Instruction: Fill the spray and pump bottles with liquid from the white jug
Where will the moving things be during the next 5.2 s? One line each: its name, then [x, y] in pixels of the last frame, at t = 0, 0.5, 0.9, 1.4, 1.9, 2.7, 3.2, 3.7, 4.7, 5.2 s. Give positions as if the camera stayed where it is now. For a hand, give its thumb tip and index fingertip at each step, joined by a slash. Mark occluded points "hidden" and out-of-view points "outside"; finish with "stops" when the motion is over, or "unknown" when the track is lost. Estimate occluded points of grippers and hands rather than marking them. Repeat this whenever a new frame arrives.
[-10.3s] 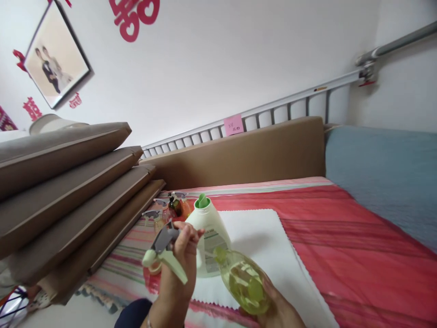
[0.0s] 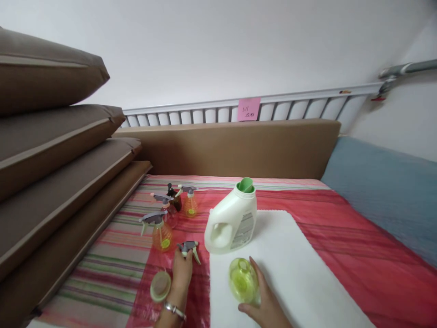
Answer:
yellow-green translucent spray bottle: [243, 279] [243, 283] [243, 283] [243, 283] [243, 283] [243, 283] [243, 283] [243, 283] [217, 298] [231, 296]
left hand: [191, 249]/[185, 248] [191, 257]/[173, 247] [207, 265]/[203, 247] outside/[237, 282] outside/[188, 285] outside [191, 274]/outside unknown
right hand: [247, 304]/[250, 259] [298, 322]/[289, 287] unknown

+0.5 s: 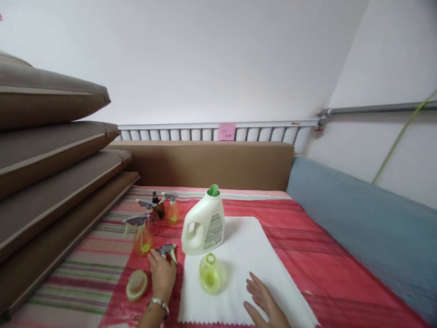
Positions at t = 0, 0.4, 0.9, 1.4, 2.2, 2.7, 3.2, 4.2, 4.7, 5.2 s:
white detergent jug: [205, 224] [205, 224] [205, 224] [205, 224] [205, 224] [205, 224] [205, 224] [205, 224] [207, 222] [243, 237]
yellow-green translucent spray bottle: [211, 274] [211, 274] [211, 274] [211, 274] [211, 274] [211, 274] [211, 274] [187, 286] [201, 290] [197, 289]
left hand: [170, 259]/[154, 250] [183, 263]/[181, 248] [215, 297]/[193, 249] [184, 298]/[159, 256] [181, 300]/[185, 318] [160, 239]/[171, 285] unknown

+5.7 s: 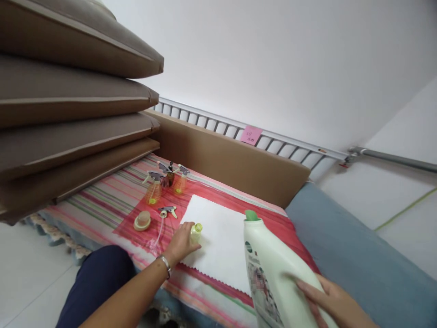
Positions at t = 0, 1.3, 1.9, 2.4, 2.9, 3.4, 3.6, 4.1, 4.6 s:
white detergent jug: [279, 281] [258, 276] [260, 273] [260, 272] [259, 273] [281, 266] [292, 263] [259, 272] [245, 277]
left hand: [198, 245]/[196, 226] [199, 254]/[203, 232] [199, 255]/[203, 233] [199, 254]/[203, 232] [197, 252]/[199, 229] [192, 243]/[196, 227] [194, 243]/[196, 227] [197, 252]/[200, 229] [198, 252]/[199, 229]
right hand: [294, 274]/[306, 300] [249, 256]/[263, 268] [250, 253]/[261, 263] [249, 252]/[262, 260] [262, 253]/[269, 263] unknown

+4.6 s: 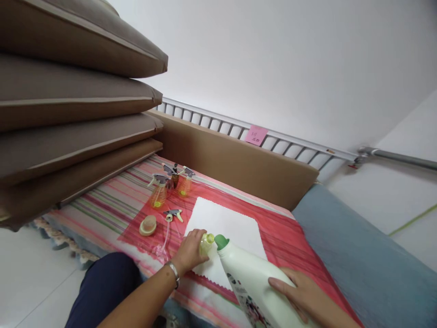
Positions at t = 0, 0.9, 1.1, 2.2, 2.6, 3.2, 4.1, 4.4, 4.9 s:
white detergent jug: [259, 288] [270, 285] [273, 284] [278, 280] stops
right hand: [267, 277]/[271, 289] [264, 266]/[272, 275] [264, 264]/[275, 273] [264, 258]/[271, 263] [264, 259]/[272, 264] unknown

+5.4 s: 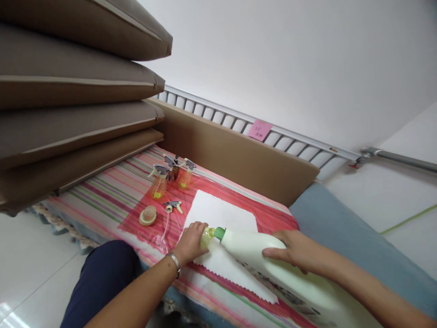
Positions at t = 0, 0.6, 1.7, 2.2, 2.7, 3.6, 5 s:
white detergent jug: [280, 271] [281, 271] [271, 274] [253, 222] [246, 221] [245, 215] [245, 215]
yellow-green translucent spray bottle: [206, 238] [207, 238] [203, 235] [202, 237] [202, 238] [134, 219] [201, 248]
grey and pale green trigger spray head: [173, 206] [173, 206] [173, 206] [173, 206] [173, 206] [173, 206] [270, 222]
left hand: [205, 251]/[209, 227] [206, 251]/[209, 228] [204, 249]/[205, 225] [204, 253]/[204, 225] [205, 256]/[203, 224] [141, 229]/[131, 205] [203, 262]/[201, 234]
right hand: [265, 249]/[272, 254] [264, 250]/[272, 252] [281, 248]/[291, 268] [265, 220]/[266, 229] [249, 220]/[248, 230] [185, 212]/[184, 215] [260, 232]/[260, 221]

